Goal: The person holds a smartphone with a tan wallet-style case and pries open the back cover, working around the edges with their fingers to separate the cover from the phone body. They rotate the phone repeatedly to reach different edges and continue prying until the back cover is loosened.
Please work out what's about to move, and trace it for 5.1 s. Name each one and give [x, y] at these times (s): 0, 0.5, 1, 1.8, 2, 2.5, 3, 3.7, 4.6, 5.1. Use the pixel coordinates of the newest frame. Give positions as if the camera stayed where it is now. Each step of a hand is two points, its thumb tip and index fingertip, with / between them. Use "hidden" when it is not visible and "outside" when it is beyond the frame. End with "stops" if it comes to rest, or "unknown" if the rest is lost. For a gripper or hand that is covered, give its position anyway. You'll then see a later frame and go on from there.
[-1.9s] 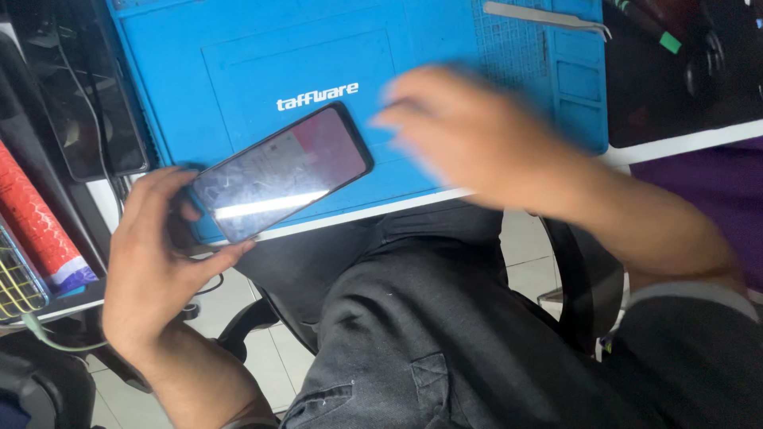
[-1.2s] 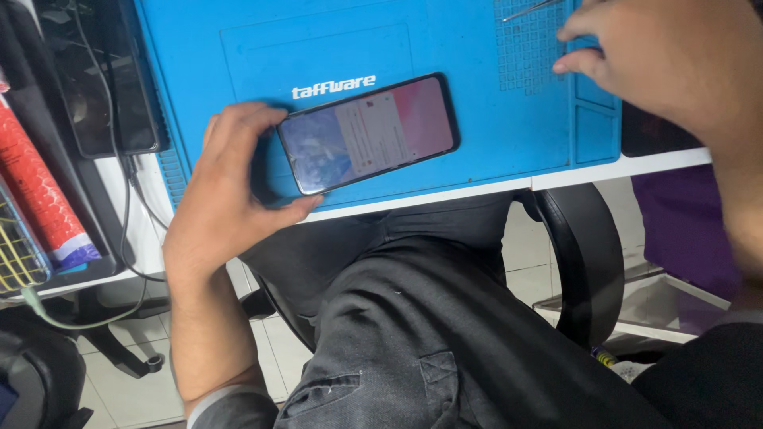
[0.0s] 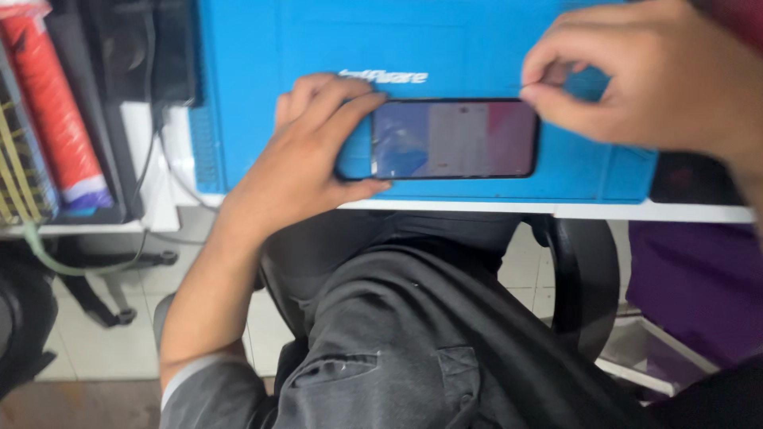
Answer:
smartphone with tan back: [453, 138] [427, 157] [430, 137] [419, 127] [421, 97] [475, 123] [471, 148] [477, 132] [459, 97] [452, 80]
left hand: [380, 191]/[379, 98] [370, 141]/[371, 124] [299, 112]/[300, 100] [316, 97]/[317, 68] [378, 187]/[323, 60] [468, 202]/[461, 45] [476, 206]/[457, 69] [517, 181]/[415, 95] [398, 75]/[435, 83] [397, 36]/[430, 52]
right hand: [539, 97]/[539, 82] [394, 155]/[387, 141] [416, 185]/[382, 128] [422, 176]/[384, 118] [433, 162]/[417, 81] [482, 193]/[515, 112] [490, 216]/[506, 134] [530, 166]/[525, 118] [521, 3]/outside [481, 6]/outside

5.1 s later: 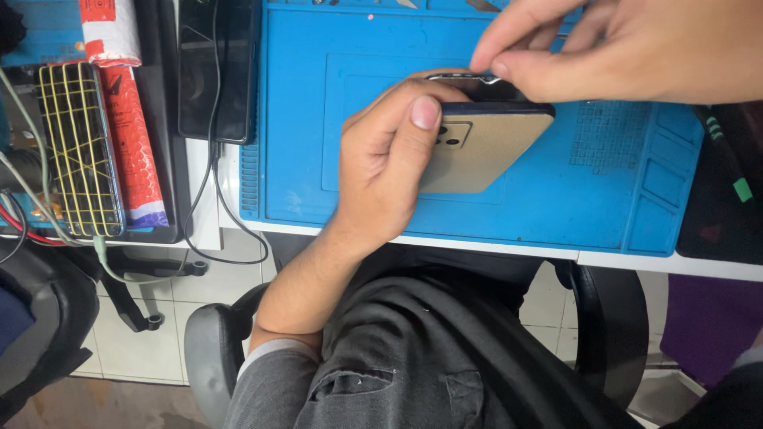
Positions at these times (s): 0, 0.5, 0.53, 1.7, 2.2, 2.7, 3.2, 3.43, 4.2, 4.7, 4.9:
smartphone with tan back: [479, 137] [479, 136] [479, 136] [475, 136] [466, 138] [466, 140] [471, 139] [472, 141] [461, 144] stops
left hand: [431, 103]/[460, 113] [430, 98]/[458, 112] [429, 99]/[458, 112] [419, 99]/[457, 120] [411, 85]/[455, 104] [417, 77]/[460, 98] [425, 83]/[468, 101] [427, 86]/[471, 97] [403, 88]/[451, 102] [398, 89]/[445, 111] [395, 89]/[445, 107]
right hand: [509, 72]/[494, 63] [547, 58]/[504, 61] [547, 55]/[504, 60] [546, 20]/[522, 24] [506, 64]/[487, 47] [528, 75]/[483, 51] [535, 72]/[501, 53] [545, 70]/[508, 55] [520, 78]/[505, 61] [518, 74]/[492, 55] [520, 73]/[494, 55]

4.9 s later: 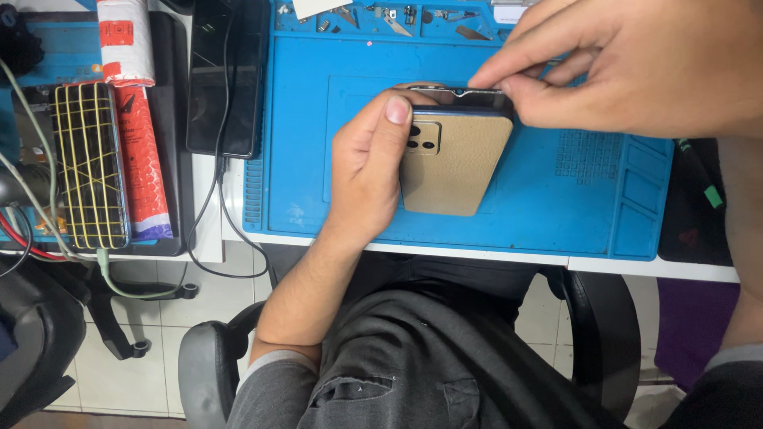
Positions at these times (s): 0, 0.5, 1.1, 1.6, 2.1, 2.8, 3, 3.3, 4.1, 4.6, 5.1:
left hand: [396, 104]/[441, 121] [387, 112]/[430, 128] [387, 116]/[431, 133] [406, 120]/[442, 128] [410, 119]/[446, 127] [409, 117]/[444, 129] [410, 119]/[445, 130] [412, 118]/[447, 129] [413, 121]/[448, 134] [403, 119]/[440, 133] [402, 116]/[440, 125]
right hand: [507, 90]/[484, 75] [569, 45]/[531, 51] [491, 92]/[474, 80] [493, 104]/[477, 90] [505, 100]/[489, 85] [500, 89]/[476, 85] [488, 104]/[481, 91] [502, 105]/[483, 90] [470, 95]/[482, 86] [506, 52]/[489, 49] [486, 94]/[471, 78]

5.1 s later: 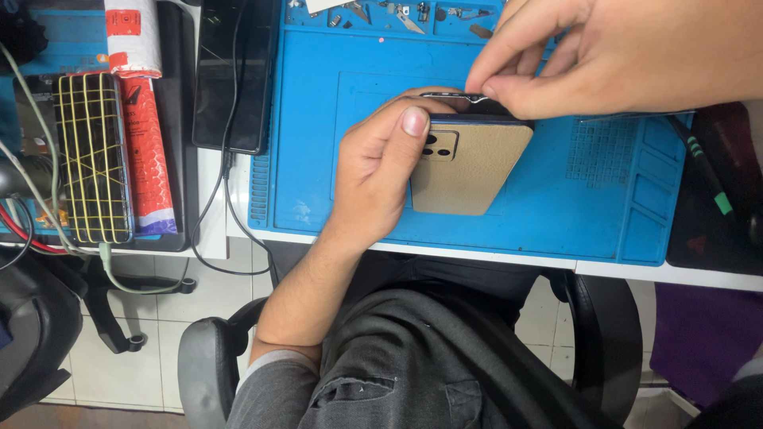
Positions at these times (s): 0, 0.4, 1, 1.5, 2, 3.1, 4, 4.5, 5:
smartphone with tan back: [466, 157] [461, 155] [458, 153] [447, 154] [445, 152] [448, 186] [451, 197] [446, 191] [460, 211]
left hand: [418, 115]/[454, 125] [410, 114]/[447, 127] [403, 110]/[443, 125] [380, 105]/[424, 121] [378, 107]/[423, 122] [386, 184]/[396, 172] [414, 196]/[409, 174] [407, 188]/[400, 164] [407, 220]/[402, 204]
right hand: [502, 94]/[486, 78] [518, 91]/[484, 79] [516, 91]/[479, 78] [535, 58]/[505, 39] [498, 90]/[490, 73] [484, 160]/[458, 120] [430, 133]/[431, 128] [429, 129]/[415, 115] [422, 145]/[411, 145]

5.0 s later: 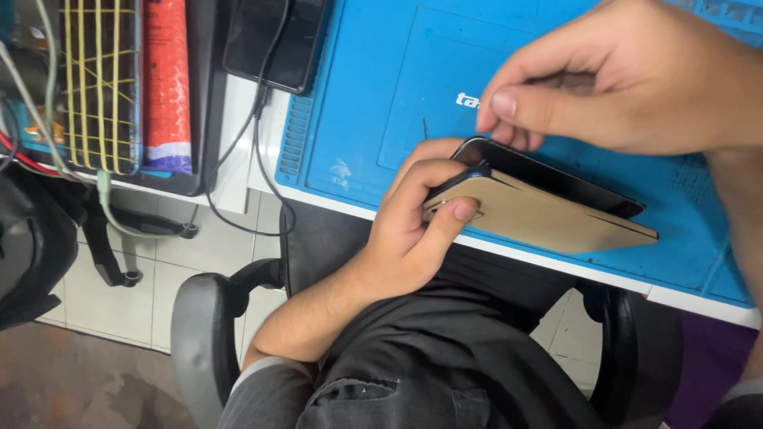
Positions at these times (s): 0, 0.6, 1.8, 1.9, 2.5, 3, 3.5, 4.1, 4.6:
left hand: [468, 205]/[466, 185] [461, 205]/[464, 182] [472, 210]/[468, 187] stops
right hand: [509, 114]/[489, 114] [482, 121]/[464, 118] [485, 153]/[482, 146] [490, 155]/[472, 149] [510, 160]/[483, 148] [527, 93]/[521, 71] [479, 139]/[489, 135] [493, 144]/[483, 140] [498, 156]/[482, 153]

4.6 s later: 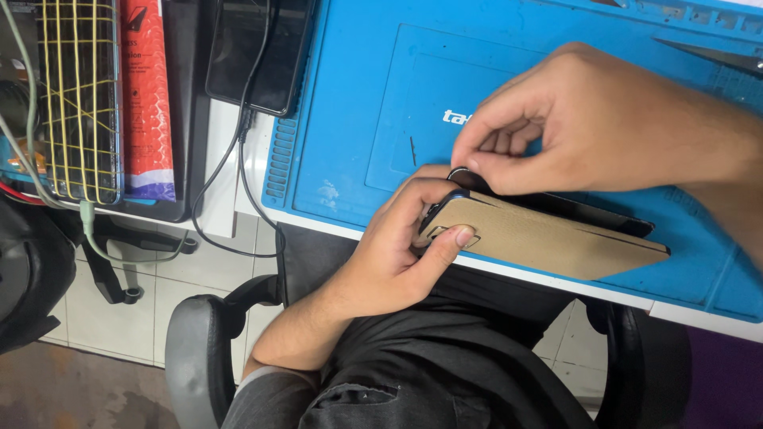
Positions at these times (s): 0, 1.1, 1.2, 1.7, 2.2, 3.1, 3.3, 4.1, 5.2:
right hand: [487, 174]/[472, 170] [522, 179]/[477, 156] [537, 149]/[505, 134] [491, 171]/[477, 162] [513, 184]/[489, 166] [520, 157]/[499, 152] [504, 173]/[489, 164] [517, 179]/[492, 173] [546, 159]/[539, 161]

